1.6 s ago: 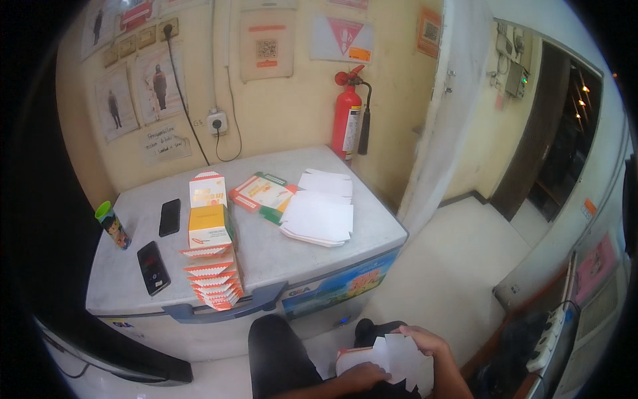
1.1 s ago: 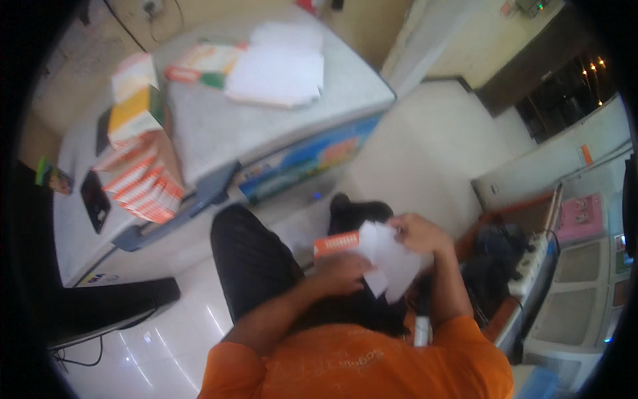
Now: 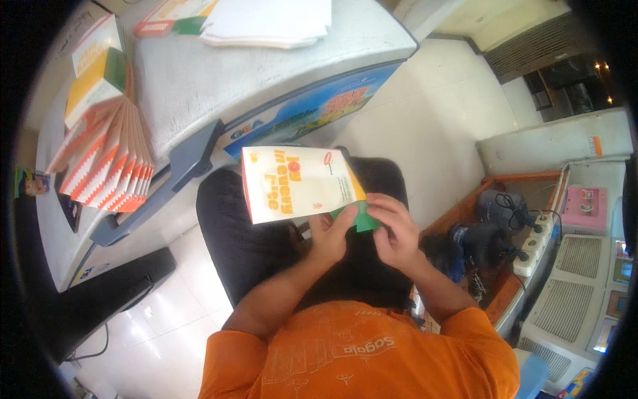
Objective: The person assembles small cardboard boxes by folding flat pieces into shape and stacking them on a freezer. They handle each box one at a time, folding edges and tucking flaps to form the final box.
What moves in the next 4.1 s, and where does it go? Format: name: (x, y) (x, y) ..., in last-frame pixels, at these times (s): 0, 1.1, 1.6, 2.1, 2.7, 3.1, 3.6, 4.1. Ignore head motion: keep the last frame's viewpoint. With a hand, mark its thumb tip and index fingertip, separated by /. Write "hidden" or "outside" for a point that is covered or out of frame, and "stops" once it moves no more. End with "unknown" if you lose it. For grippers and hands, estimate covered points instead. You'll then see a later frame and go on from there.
yellow and green cardboard box with white lid: (309, 187) (303, 197) (304, 192) (300, 202) (387, 218) (392, 223) (332, 199) (350, 229)
left hand: (352, 209)/(337, 184) (343, 202)/(340, 186) (342, 202)/(339, 188) (325, 186)/(318, 170) (364, 241)/(380, 233) (363, 239)/(379, 232) (336, 190)/(336, 178) (339, 195)/(340, 189)
right hand: (380, 224)/(369, 211) (360, 202)/(359, 191) (363, 201)/(362, 196) (356, 207)/(351, 198) (407, 172)/(387, 179) (397, 201)/(393, 190) (351, 198)/(342, 176) (363, 198)/(359, 187)

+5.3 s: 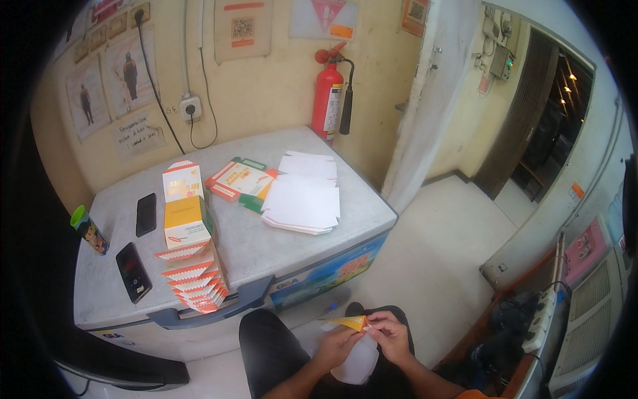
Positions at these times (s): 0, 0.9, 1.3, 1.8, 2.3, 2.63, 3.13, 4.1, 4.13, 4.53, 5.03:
yellow and green cardboard box with white lid: (354, 345) (361, 322) (350, 326) (361, 327) (363, 325) (364, 326) (365, 330) (366, 322) (361, 325) (332, 333) (322, 345)
left hand: (360, 336)/(360, 327) (337, 323)/(344, 324) (337, 326)/(332, 321) (349, 330)/(340, 333) (349, 332)/(357, 328) (350, 332)/(357, 329) (352, 334)/(360, 331) (341, 332)/(344, 328) (336, 332)/(337, 325) (325, 348)/(325, 334) (311, 343)/(313, 336)
right hand: (367, 333)/(367, 327) (381, 314)/(379, 300) (373, 323)/(366, 318) (361, 333)/(362, 327) (363, 335)/(365, 332) (366, 332)/(367, 329) (367, 334)/(369, 330) (383, 323)/(371, 307) (382, 324)/(370, 306) (344, 334)/(338, 332) (334, 333)/(329, 328)

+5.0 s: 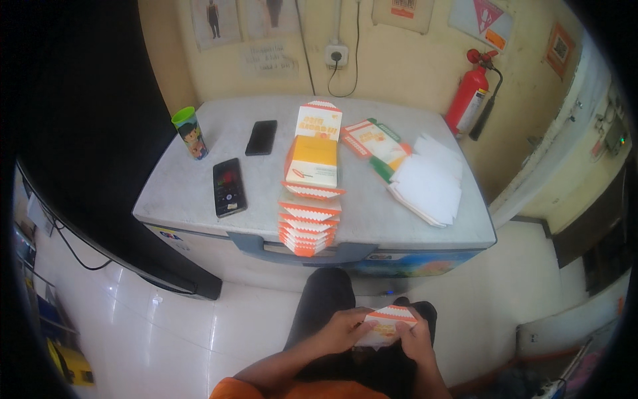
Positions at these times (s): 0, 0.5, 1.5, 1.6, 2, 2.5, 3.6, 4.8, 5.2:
yellow and green cardboard box with white lid: (384, 327) (386, 320) (403, 282) (418, 252) (355, 148) (316, 159) (314, 150) stops
cardboard box blank with orange, green and yellow flaps: (430, 181) (430, 181) (430, 181) (430, 181) (430, 181) (430, 181) (430, 178) (466, 351) (431, 327)
left hand: (376, 321)/(379, 314) (373, 329)/(375, 320) (331, 260)/(317, 218) (312, 232)/(304, 195) (310, 244)/(303, 222) (313, 244)/(304, 221) (295, 239)/(259, 197) (455, 355)/(461, 304) (431, 333)/(429, 327)
right hand: (397, 320)/(393, 313) (399, 314)/(393, 305) (419, 289)/(425, 255) (445, 259)/(443, 227) (381, 134)/(372, 135) (326, 138)/(329, 146) (408, 201)/(408, 176) (470, 342)/(466, 325) (437, 327)/(438, 320)

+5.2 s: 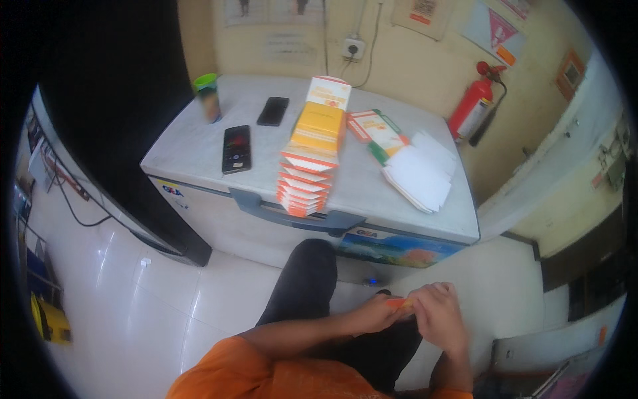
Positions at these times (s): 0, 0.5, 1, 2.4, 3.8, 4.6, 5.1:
cardboard box blank with orange, green and yellow flaps: (407, 305) (419, 307) (410, 294) (389, 287) (386, 293) (384, 298) (384, 310)
left hand: (407, 315)/(405, 310) (411, 316)/(413, 302) (402, 296)/(403, 301) (395, 293)/(400, 285) (383, 289)/(378, 284) (381, 288)/(390, 288) (388, 309)/(384, 310)
right hand: (413, 305)/(415, 299) (425, 302)/(430, 307) (408, 293)/(419, 284) (397, 304)/(398, 299) (391, 297)/(394, 294) (390, 297)/(394, 296) (397, 303)/(399, 304)

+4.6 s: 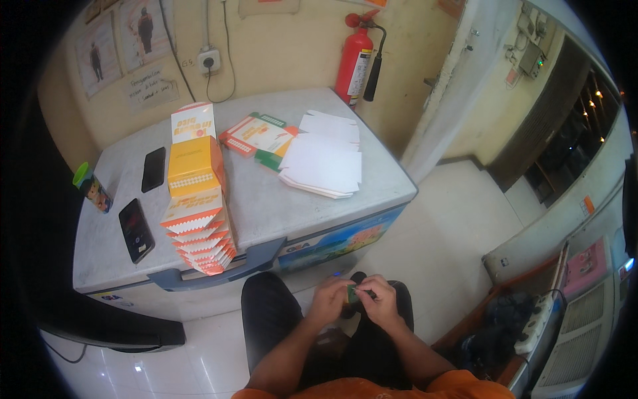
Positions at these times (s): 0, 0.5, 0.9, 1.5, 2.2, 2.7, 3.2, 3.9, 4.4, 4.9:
cardboard box blank with orange, green and yellow flaps: (352, 297) (359, 306) (334, 296) (349, 298) (358, 305) (341, 303) (340, 308) (359, 267) (371, 274) (370, 305)
left hand: (343, 289)/(352, 284) (362, 304)/(359, 306) (374, 323)/(370, 324) (362, 297)/(360, 309) (368, 306)/(368, 302) (369, 314)/(368, 306) (366, 309)/(366, 302) (360, 305)/(364, 296) (346, 297)/(353, 285) (380, 320)/(380, 308)
right hand: (357, 292)/(360, 290) (368, 293)/(370, 292) (368, 302)/(366, 303) (380, 306)/(375, 302) (386, 312)/(387, 309) (380, 312)/(381, 308) (379, 312)/(380, 305) (398, 288)/(392, 274) (392, 303)/(388, 288) (393, 313)/(389, 312)

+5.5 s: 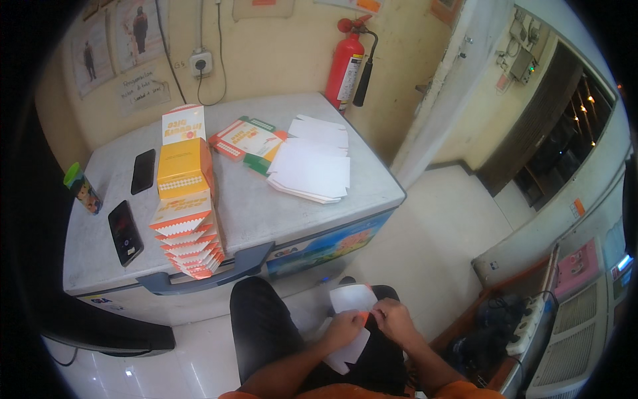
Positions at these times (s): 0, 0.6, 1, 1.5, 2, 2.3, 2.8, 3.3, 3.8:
cardboard box blank with orange, green and yellow flaps: (351, 324) (351, 317) (352, 315) (353, 319) (353, 294) (358, 295) (357, 299) (348, 299) (356, 316)
right hand: (375, 313)/(375, 312) (367, 311)/(371, 308) (372, 309)/(373, 309) (373, 314)/(374, 312) (396, 290)/(392, 286) (385, 280)/(387, 279) (378, 289)/(382, 288) (380, 279)/(380, 277) (375, 303)/(382, 310)

